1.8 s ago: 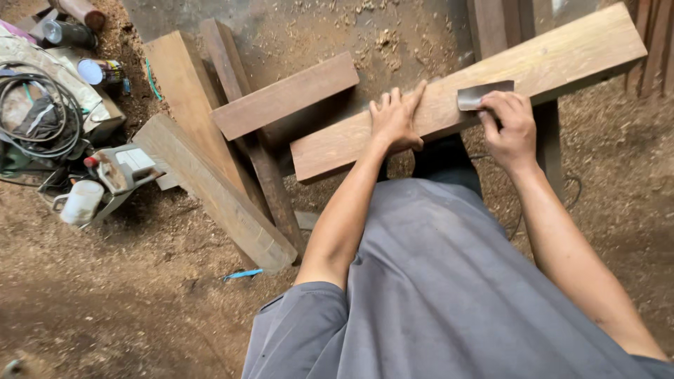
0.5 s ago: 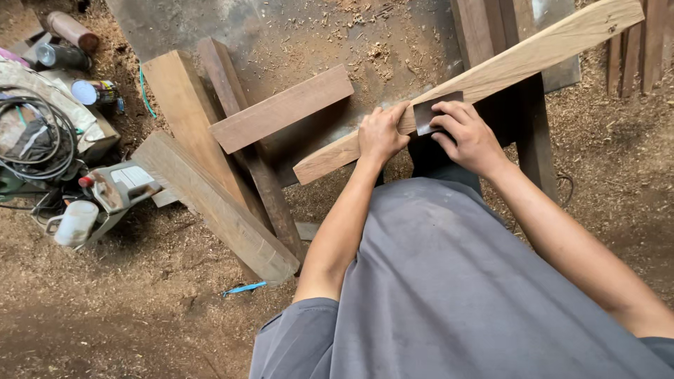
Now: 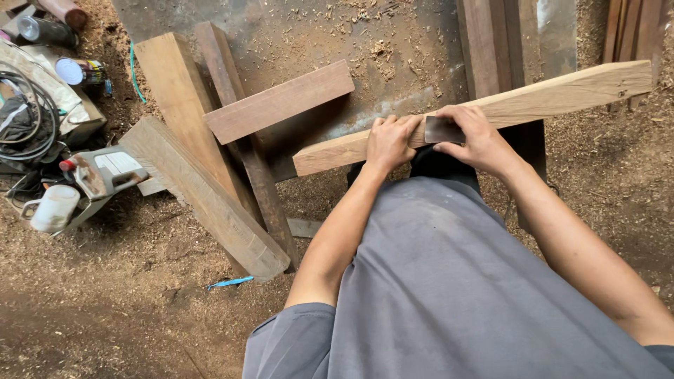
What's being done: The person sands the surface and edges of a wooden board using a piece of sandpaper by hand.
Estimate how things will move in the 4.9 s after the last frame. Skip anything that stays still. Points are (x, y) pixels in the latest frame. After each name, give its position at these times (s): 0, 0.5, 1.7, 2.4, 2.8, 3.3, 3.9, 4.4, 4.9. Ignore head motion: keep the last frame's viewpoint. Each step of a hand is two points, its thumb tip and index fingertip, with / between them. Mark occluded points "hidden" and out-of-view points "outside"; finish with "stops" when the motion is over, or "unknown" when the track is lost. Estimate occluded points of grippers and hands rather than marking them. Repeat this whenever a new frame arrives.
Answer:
long light wooden board: (474, 114) (480, 114) (488, 111) (485, 113) (481, 112) (482, 112) (481, 111) (481, 110) (477, 107)
curled piece of sandpaper: (443, 130) (441, 131) (430, 109) (466, 101) (454, 109) (466, 96) (421, 114) (429, 111) (438, 111)
left hand: (413, 142)/(420, 116) (391, 157)/(388, 119) (389, 154)/(383, 125) (389, 154)/(383, 125) (389, 154)/(382, 124) (389, 154)/(382, 124) (390, 153)/(383, 123) (390, 152)/(383, 123) (395, 151)/(392, 115)
right hand: (438, 148)/(440, 116) (439, 148)/(437, 112) (412, 124)/(421, 98) (442, 117)/(454, 80) (437, 125)/(449, 87) (444, 110)/(456, 83) (412, 115)/(425, 100) (412, 125)/(426, 91) (446, 128)/(440, 118)

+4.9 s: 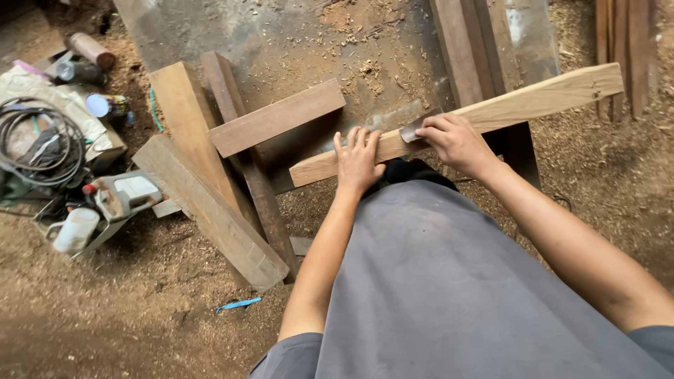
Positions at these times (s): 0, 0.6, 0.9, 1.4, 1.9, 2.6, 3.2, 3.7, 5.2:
long light wooden board: (458, 122) (464, 128) (465, 125) (462, 125) (451, 124) (447, 123) (477, 110) (461, 119) (466, 109)
curled piece of sandpaper: (418, 127) (457, 114) (455, 112) (412, 134) (358, 156) (409, 132) (414, 133) (454, 130) (387, 130)
left hand: (384, 167)/(378, 133) (401, 163)/(396, 138) (402, 160)/(397, 135) (399, 157)/(394, 124) (338, 181)/(321, 140) (318, 178)/(321, 153) (349, 175)/(336, 140) (405, 168)/(402, 117) (361, 161)/(354, 129)
right hand: (427, 142)/(420, 133) (459, 125)/(454, 118) (457, 130)/(456, 120) (426, 139)/(419, 134) (373, 166)/(361, 158) (397, 147)/(390, 144) (421, 143)/(412, 140) (466, 140)/(457, 136) (393, 135)/(388, 133)

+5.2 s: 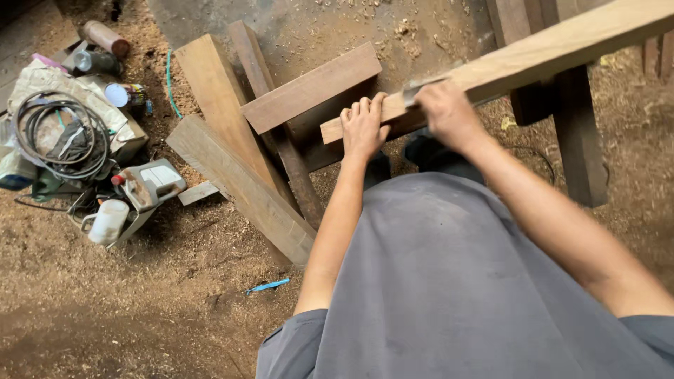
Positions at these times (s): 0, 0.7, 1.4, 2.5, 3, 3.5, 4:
long light wooden board: (505, 68) (510, 70) (512, 74) (502, 74) (492, 75) (517, 72) (540, 75)
curled piece of sandpaper: (421, 93) (520, 52) (414, 106) (604, 41) (598, 32) (582, 52) (497, 22)
left hand: (388, 129)/(381, 94) (390, 131)/(385, 96) (390, 137)/(389, 101) (456, 121)/(470, 63) (437, 112)/(459, 61) (459, 112)/(472, 69) (475, 118)/(480, 67)
right hand: (427, 98)/(421, 96) (510, 55)/(503, 59) (435, 112)/(425, 108) (591, 57)/(585, 55) (596, 49)/(596, 43) (581, 68)/(582, 63) (511, 27)/(506, 12)

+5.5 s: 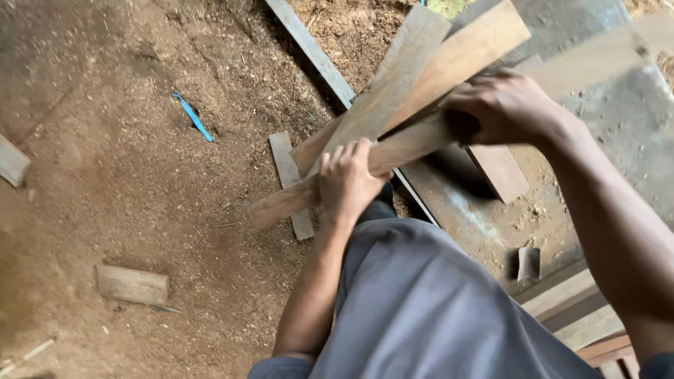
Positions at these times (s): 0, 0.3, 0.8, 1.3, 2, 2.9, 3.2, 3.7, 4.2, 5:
long light wooden board: (453, 124) (417, 101) (403, 109) (417, 112) (433, 116) (421, 102) stops
short reddish-brown wood block: (491, 158) (491, 158) (491, 158) (491, 158) (515, 162) (454, 147) (420, 122) (413, 128) (413, 130) (478, 167)
left hand: (387, 173)/(369, 149) (380, 154)/(350, 137) (378, 153)/(346, 132) (409, 178)/(371, 113) (408, 176)/(387, 120) (392, 174)/(393, 120) (385, 159)/(352, 116) (385, 173)/(367, 119) (388, 170)/(371, 118) (456, 200)/(439, 158)
right hand: (463, 143)/(451, 113) (431, 112)/(401, 80) (415, 134)/(382, 92) (421, 133)/(384, 100) (475, 176)/(521, 118) (415, 166)/(400, 127) (384, 147)/(360, 120) (439, 128)/(423, 80) (436, 120)/(420, 87) (508, 157)/(491, 124)

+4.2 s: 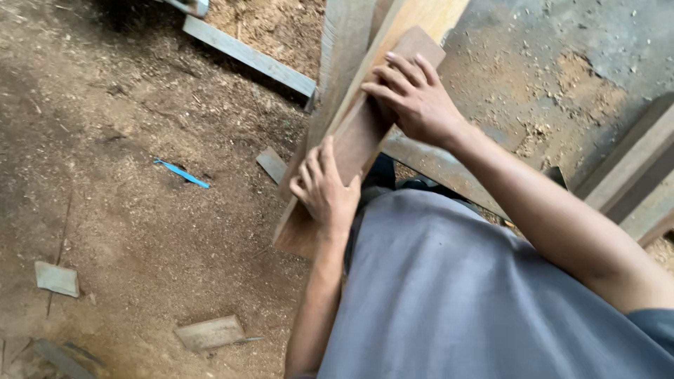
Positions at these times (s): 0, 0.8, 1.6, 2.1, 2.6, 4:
long light wooden board: (369, 95) (369, 95) (369, 95) (390, 145) (410, 160) (379, 150)
short reddish-brown wood block: (377, 114) (454, 126) (411, 129) (411, 129) (411, 129) hidden
weathered grey wooden plank: (340, 63) (340, 63) (340, 63) (340, 63) (340, 63) (268, 180)
left hand: (361, 176)/(325, 134) (438, 182)/(408, 148) (391, 205)/(337, 177) (365, 233)/(313, 202) (383, 242)/(338, 208) (311, 203)/(257, 188)
right hand: (393, 112)/(365, 86) (477, 124)/(451, 97) (426, 130)/(397, 73) (428, 153)/(370, 115) (441, 182)/(385, 150) (312, 133)/(259, 120)

